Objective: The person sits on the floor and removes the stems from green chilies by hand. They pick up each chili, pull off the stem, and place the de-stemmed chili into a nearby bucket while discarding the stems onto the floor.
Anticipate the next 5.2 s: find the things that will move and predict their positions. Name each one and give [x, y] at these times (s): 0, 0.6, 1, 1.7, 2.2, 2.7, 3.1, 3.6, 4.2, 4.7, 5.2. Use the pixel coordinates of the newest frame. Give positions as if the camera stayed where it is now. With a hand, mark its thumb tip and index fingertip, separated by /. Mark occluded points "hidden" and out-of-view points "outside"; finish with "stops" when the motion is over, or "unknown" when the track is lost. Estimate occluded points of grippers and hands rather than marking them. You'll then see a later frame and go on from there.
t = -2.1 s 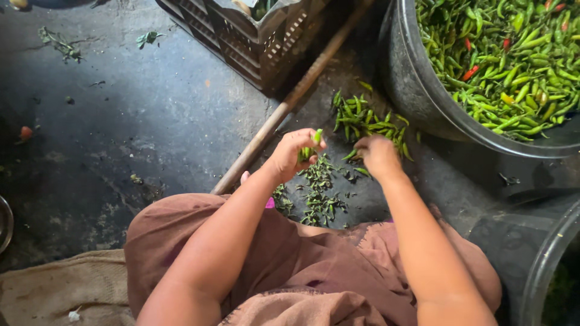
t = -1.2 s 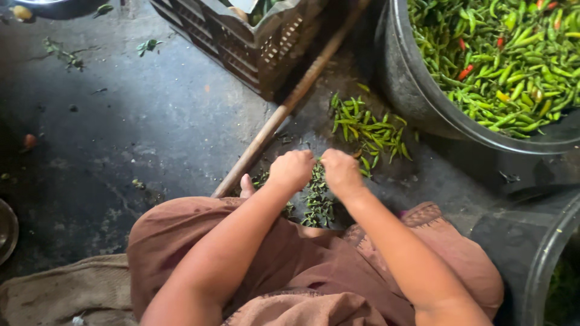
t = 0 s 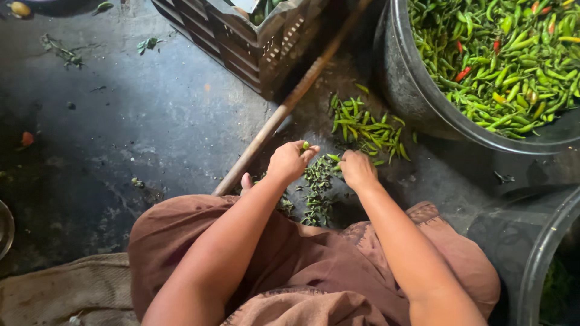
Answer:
first handful of green chilies: [305, 148] [317, 156] [308, 145] [306, 149] [302, 151] [307, 153] [312, 160] [312, 160] [308, 153] [311, 152] [299, 143]
left hand: [318, 149]/[310, 149] [326, 161]/[325, 158] [321, 148]/[311, 157] [314, 147]/[307, 148] [304, 139]/[305, 143] [317, 155]/[316, 148] [318, 163]/[315, 158] [316, 159]/[313, 157] [319, 152]/[315, 152] [322, 152]/[321, 147] [314, 137]/[312, 140]
right hand: [339, 164]/[342, 161] [335, 158]/[333, 156] [339, 174]/[348, 170] [317, 161]/[319, 163] [363, 154]/[364, 150] [331, 159]/[330, 159] [324, 158]/[324, 155] [325, 156]/[324, 155] [329, 149]/[330, 147] [330, 147]/[328, 147] [336, 156]/[337, 156]

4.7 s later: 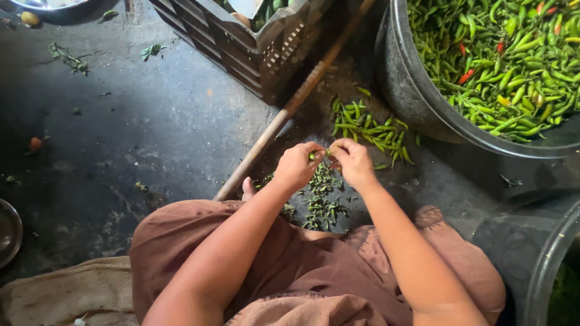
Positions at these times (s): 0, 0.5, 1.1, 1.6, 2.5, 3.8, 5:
first handful of green chilies: [313, 156] [301, 147] [301, 155] [310, 157] [300, 155] [307, 153] hidden
left hand: [324, 156]/[323, 150] [316, 141]/[314, 144] [315, 157]/[307, 155] [323, 163]/[321, 161] [316, 155]/[305, 152] [318, 141]/[311, 154] [416, 204]/[422, 185]
right hand: [332, 150]/[330, 151] [339, 159]/[340, 159] [328, 168]/[328, 168] [325, 154]/[325, 153] [322, 160]/[323, 157] [367, 160]/[371, 155] [322, 167]/[321, 161]

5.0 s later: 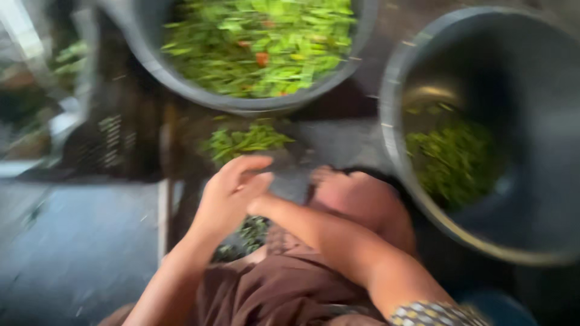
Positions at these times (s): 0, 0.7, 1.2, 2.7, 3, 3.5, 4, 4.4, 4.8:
left hand: [269, 182]/[268, 164] [214, 199]/[210, 196] [224, 197]/[217, 193] [211, 188]/[215, 183] [221, 207]/[223, 203] [220, 197]/[218, 199] stops
right hand: [224, 198]/[221, 193] [257, 138]/[252, 130] [245, 178]/[245, 172] [250, 140]/[248, 139] [258, 157]/[255, 158] [228, 174]/[230, 169] [254, 138]/[254, 137] [255, 157]/[257, 155] [251, 160]/[252, 158]

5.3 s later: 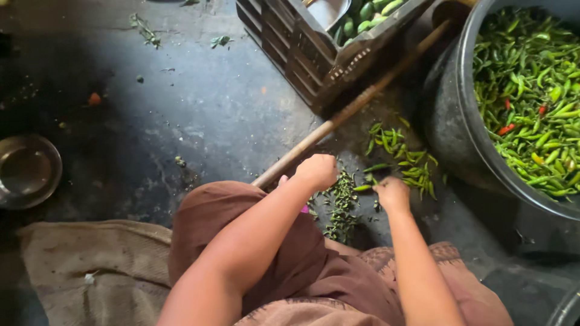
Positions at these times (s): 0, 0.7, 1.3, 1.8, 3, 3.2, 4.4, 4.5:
long dark green chili: [377, 168] [377, 168] [377, 168] hidden [341, 167] [338, 168] hidden hidden
left hand: [334, 172]/[330, 171] [353, 172]/[350, 169] [352, 154]/[353, 157] [368, 170]/[359, 175] [326, 158]/[321, 158] [331, 165]/[325, 164] [335, 176]/[324, 172] [334, 174]/[324, 171]
right hand: [369, 182]/[377, 181] [359, 168]/[355, 170] [364, 174]/[367, 164] [365, 165]/[364, 164] [351, 176]/[353, 169] [338, 177]/[340, 171] [394, 172]/[394, 173] [388, 171]/[390, 168]

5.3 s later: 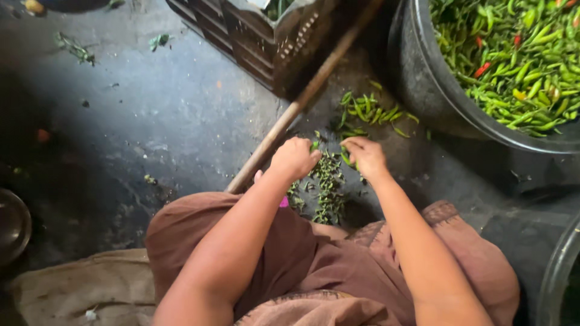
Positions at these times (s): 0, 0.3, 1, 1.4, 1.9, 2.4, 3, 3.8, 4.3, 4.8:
second handful of green chilies: [314, 146] [314, 146] [317, 143] [316, 144] [317, 142] [321, 140] [317, 141] [341, 159] outside hidden
left hand: [319, 153]/[309, 149] [318, 152]/[308, 150] [321, 151]/[310, 147] [320, 150]/[309, 147] [320, 149]/[309, 146] [324, 146]/[315, 143] [321, 149]/[312, 147] [348, 171]/[345, 147] [303, 120]/[290, 96] [316, 140]/[314, 131]
right hand: [346, 146]/[342, 143] [353, 154]/[340, 148] [379, 132]/[380, 128] [366, 139]/[366, 135] [321, 133]/[326, 130] [370, 129]/[370, 126] [337, 160]/[335, 159] [336, 146]/[321, 147] outside [402, 157]/[402, 152]

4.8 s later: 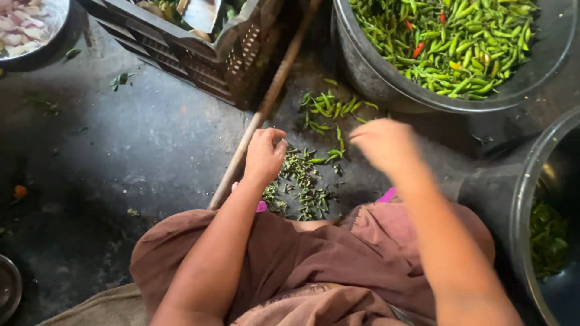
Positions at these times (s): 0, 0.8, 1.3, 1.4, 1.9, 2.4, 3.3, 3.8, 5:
slender green chili: [340, 136] [340, 136] [340, 136] [340, 136] [340, 136] [340, 136] [340, 136] hidden [350, 143]
left hand: [285, 143]/[282, 135] [291, 149]/[288, 143] [291, 147]/[290, 142] [291, 147]/[290, 143] [293, 149]/[292, 145] [302, 150]/[302, 143] [291, 167]/[285, 165] [298, 162]/[288, 164] [300, 164]/[292, 166]
right hand: [365, 142]/[364, 138] [334, 137]/[334, 134] [331, 158]/[330, 151] [331, 160]/[330, 153] [326, 143]/[327, 144] [319, 157]/[320, 154] [320, 148]/[323, 149] [337, 127]/[337, 127] [346, 130]/[343, 131]

